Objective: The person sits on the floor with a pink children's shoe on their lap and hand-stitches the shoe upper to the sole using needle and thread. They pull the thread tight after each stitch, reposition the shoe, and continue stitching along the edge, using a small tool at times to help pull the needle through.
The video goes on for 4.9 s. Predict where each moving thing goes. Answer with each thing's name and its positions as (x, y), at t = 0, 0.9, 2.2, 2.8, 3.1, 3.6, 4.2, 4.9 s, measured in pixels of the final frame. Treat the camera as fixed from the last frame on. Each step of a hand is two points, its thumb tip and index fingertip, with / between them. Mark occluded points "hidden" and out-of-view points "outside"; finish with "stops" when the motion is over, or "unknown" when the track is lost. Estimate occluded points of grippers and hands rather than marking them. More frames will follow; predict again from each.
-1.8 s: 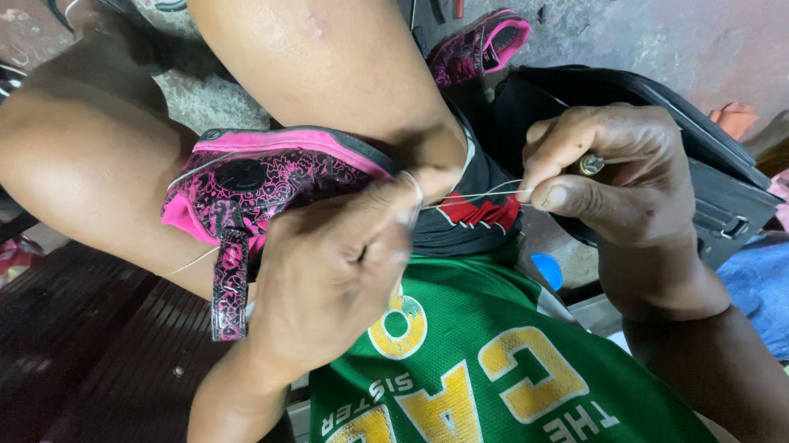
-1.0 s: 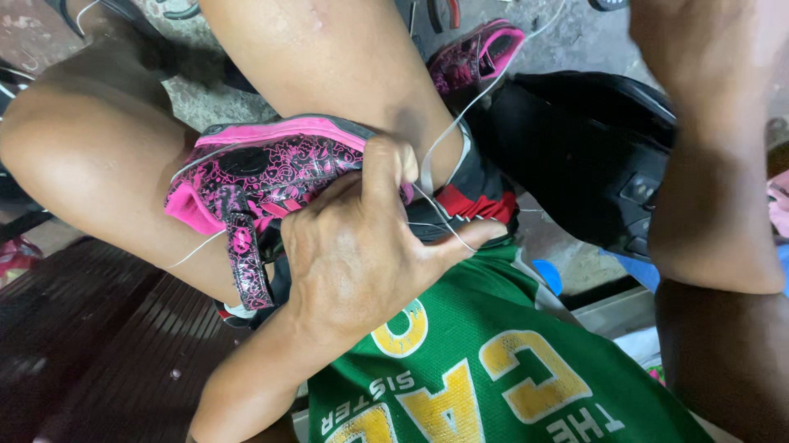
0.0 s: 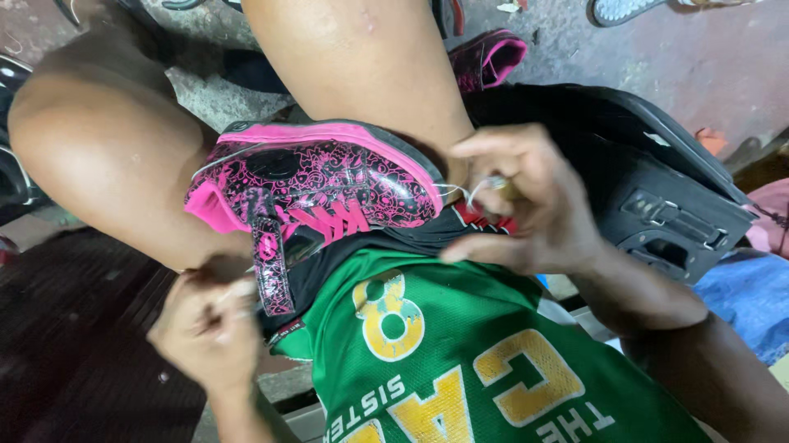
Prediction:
pink and black patterned children's shoe: (314, 182) (330, 176) (324, 179) (323, 183) (320, 181) (319, 180) (312, 182) (336, 174)
stitching awl with yellowish handle: (503, 187) (549, 186) (478, 180) (505, 203) (492, 202) (476, 206) (489, 184) (507, 154)
white sewing thread: (454, 190) (471, 194) (428, 178) (448, 210) (448, 210) (448, 210) (448, 210) (247, 282)
left hand: (225, 283)/(220, 300) (284, 222)/(289, 203) (282, 249)/(247, 265) (387, 226)/(370, 208) (389, 225)/(363, 199) (412, 240)/(391, 209) (330, 266)/(287, 236) (174, 331)/(196, 325)
right hand: (451, 257)/(473, 149) (513, 247)/(503, 113) (443, 163)/(455, 172) (511, 209)/(488, 189) (497, 210)/(464, 183) (505, 222)/(458, 191) (464, 198)/(481, 196) (475, 173)/(471, 157)

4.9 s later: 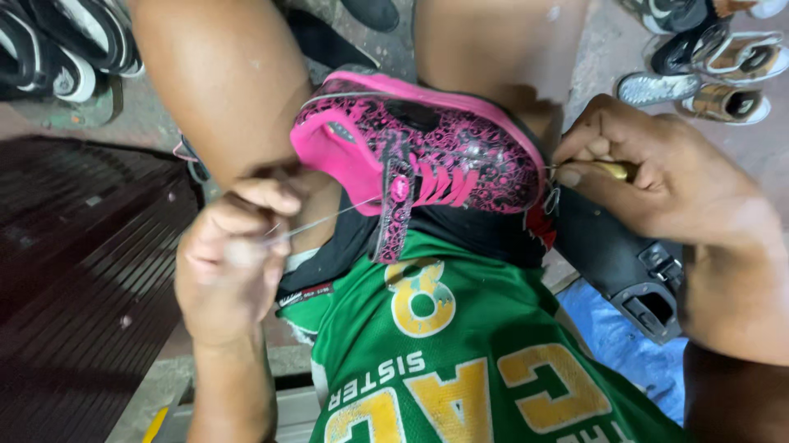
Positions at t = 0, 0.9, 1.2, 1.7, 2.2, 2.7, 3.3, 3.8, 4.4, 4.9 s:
pink and black patterned children's shoe: (419, 148) (390, 155) (389, 154) (406, 152) (492, 142) (484, 121) (469, 139) (496, 136) (442, 146) (443, 146)
stitching awl with yellowish handle: (604, 171) hidden hidden (578, 174) (634, 190) (567, 210) (641, 152) (564, 219) (569, 185) (575, 181)
white sewing thread: (320, 221) hidden hidden (535, 194) (537, 188) (533, 184) (544, 184) (564, 209) (258, 178) (296, 166)
left hand: (251, 245)/(264, 247) (377, 196)/(385, 177) (381, 188)/(389, 171) (386, 199)/(402, 186) (481, 260)/(497, 242) (531, 166)/(537, 140) (554, 249)/(565, 111) (583, 229)/(601, 101) (163, 195)/(158, 234) (375, 192)/(379, 157)
right hand: (564, 180)/(567, 165) (550, 185)/(556, 177) (544, 187)/(545, 176) (551, 191)/(610, 183) (581, 207)/(654, 192) (527, 248)/(537, 182) (598, 141)/(611, 142) (550, 228)/(565, 185) (506, 218)/(539, 151) (516, 218)/(548, 149)

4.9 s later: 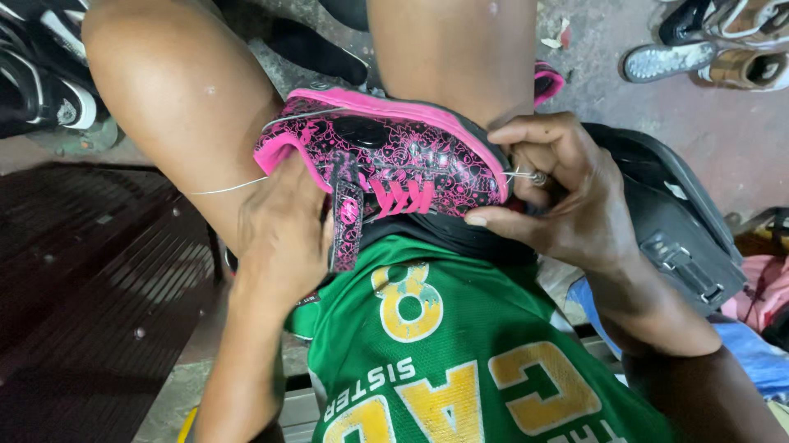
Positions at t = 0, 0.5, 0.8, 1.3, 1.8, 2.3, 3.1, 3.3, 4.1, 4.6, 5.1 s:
pink and black patterned children's shoe: (385, 154) (388, 156) (386, 156) (367, 154) (394, 157) (387, 158) (368, 153) (375, 154) (393, 160) (386, 158) (366, 168)
stitching awl with yellowish handle: (538, 178) (541, 196) (596, 156) (507, 203) (526, 209) (543, 214) hidden hidden (585, 161) hidden hidden
white sewing thread: (228, 188) (234, 185) (565, 182) (481, 173) (559, 193) (559, 193) (559, 193) (559, 193) (271, 244) (284, 208) hidden
left hand: (329, 204)/(328, 169) (328, 196)/(320, 202) (337, 210)/(353, 172) (320, 210)/(300, 214) (456, 225)/(413, 185) (448, 228)/(414, 205) (461, 218)/(401, 185) (439, 246)/(390, 193) (243, 236)/(240, 238) (361, 203)/(374, 185) (350, 218)/(352, 203)
right hand: (480, 222)/(506, 146) (484, 242)/(499, 134) (616, 186)/(614, 204) (473, 171)/(496, 192) (640, 149)/(623, 138) (572, 230)/(533, 187) (510, 210)/(494, 187) (517, 202)/(524, 195) (539, 173)/(538, 157) (524, 187)/(531, 163) (524, 193)/(521, 177)

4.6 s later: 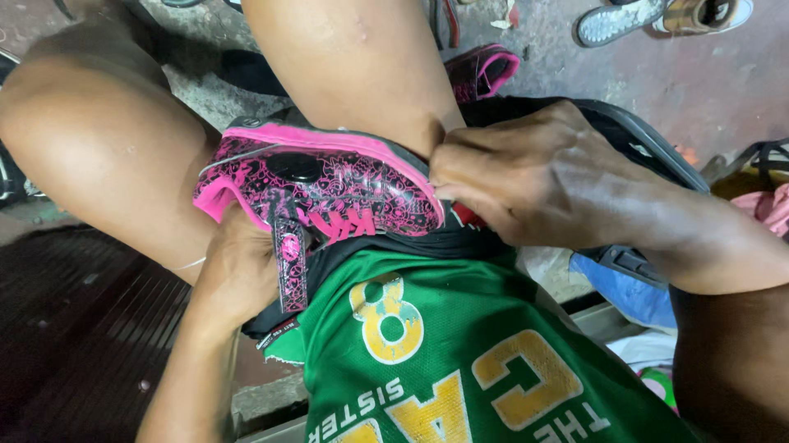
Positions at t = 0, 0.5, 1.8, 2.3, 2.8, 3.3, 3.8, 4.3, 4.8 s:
pink and black patterned children's shoe: (320, 182) (316, 190) (330, 149) (315, 148) (323, 159) (304, 162) (352, 164) (293, 160) (316, 161)
stitching awl with yellowish handle: hidden hidden hidden hidden (508, 127) (531, 145) (497, 194) (496, 192) (544, 159)
white sewing thread: (187, 265) hidden hidden hidden (462, 152) (479, 159) (452, 172) (430, 171) (511, 178)
left hand: (305, 230)/(313, 210) (309, 242)/(309, 226) (403, 72)/(411, 50) (404, 64)/(414, 44) (304, 212)/(313, 195) (463, 197)/(450, 164) (384, 157)/(375, 119) (377, 174)/(402, 112) (451, 204)/(471, 123)
right hand: (442, 189)/(443, 165) (450, 192)/(443, 178) (438, 186)/(394, 145) (431, 197)/(416, 153) (474, 163)/(542, 122) (481, 182)/(562, 144) (445, 205)/(453, 184) (460, 198)/(463, 188) (543, 181)/(531, 185)

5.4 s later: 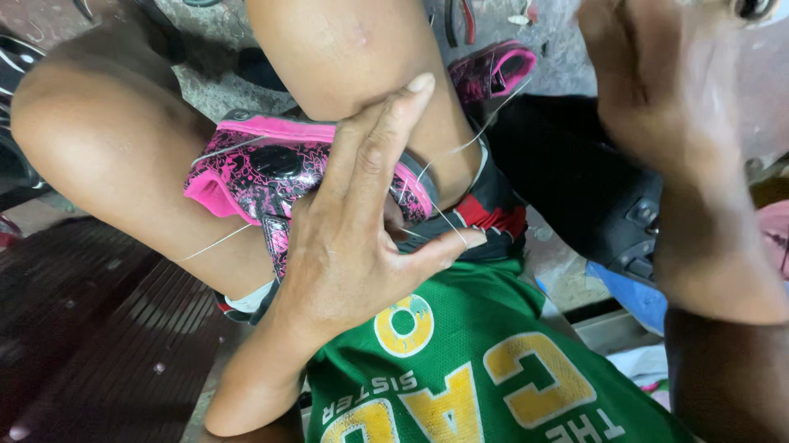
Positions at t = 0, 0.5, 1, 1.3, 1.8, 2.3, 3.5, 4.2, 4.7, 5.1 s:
pink and black patterned children's shoe: (290, 172) (315, 163) (329, 162) (323, 160) (324, 169) (331, 170) (341, 164) (315, 147) (314, 144) (301, 135)
stitching awl with yellowish handle: (552, 173) (574, 178) (492, 152) (489, 145) (527, 161) (551, 149) (518, 151) (495, 172) (480, 186) (495, 170)
white sewing thread: (438, 185) (490, 174) (185, 255) (218, 239) (446, 169) (470, 160) (434, 120) stops
left hand: (479, 243)/(414, 78) (251, 242)/(213, 201) (36, 276)/(50, 316) (290, 222)/(285, 203) (258, 192)/(269, 178) (268, 201)/(248, 224) (380, 205)/(321, 147) (405, 210)/(341, 157) (411, 205)/(360, 165) (412, 192)/(341, 147)
right hand: (574, 54)/(572, 45) (527, 202)/(547, 126) (437, 205)/(456, 128) (422, 198)/(434, 114) (482, 226)/(480, 77) (517, 163)/(515, 185) (456, 167)/(462, 134) (595, 88)/(573, 53) (486, 185)/(452, 163) (476, 179)/(450, 154)

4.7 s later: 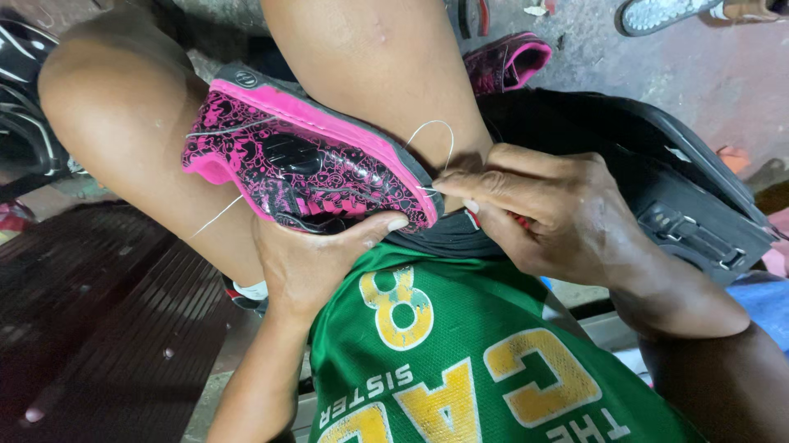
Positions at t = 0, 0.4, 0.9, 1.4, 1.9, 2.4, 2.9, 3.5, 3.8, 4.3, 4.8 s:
pink and black patterned children's shoe: (311, 158) (298, 149) (295, 149) (301, 156) (298, 156) (293, 153) (304, 168) (285, 148) (306, 132) (316, 173) (321, 183)
stitching awl with yellowish handle: (475, 203) (490, 189) (511, 170) (502, 156) (429, 187) (433, 188) (440, 190) (440, 190) (440, 190) (440, 190) hidden
white sewing thread: (434, 133) (434, 133) (434, 133) (434, 133) (434, 133) (434, 133) (434, 133) (301, 179) (321, 172) (277, 246) (211, 235)
left hand: (405, 220)/(356, 179) (407, 207)/(337, 161) (402, 218)/(341, 171) (405, 222)/(361, 182) (406, 221)/(355, 185) (402, 215)/(355, 183) (123, 252)/(99, 248) (214, 240)/(200, 243) (211, 245)/(202, 246) (108, 336)/(150, 322) (319, 231)/(318, 226)
right hand: (481, 203)/(446, 182) (469, 200)/(444, 175) (476, 172)/(441, 170) (457, 180)/(443, 176) (473, 197)/(439, 178) (436, 199)/(425, 188) outside (302, 254)/(262, 233) (324, 236)/(296, 214) (359, 250)/(324, 269) (354, 269)/(335, 234)

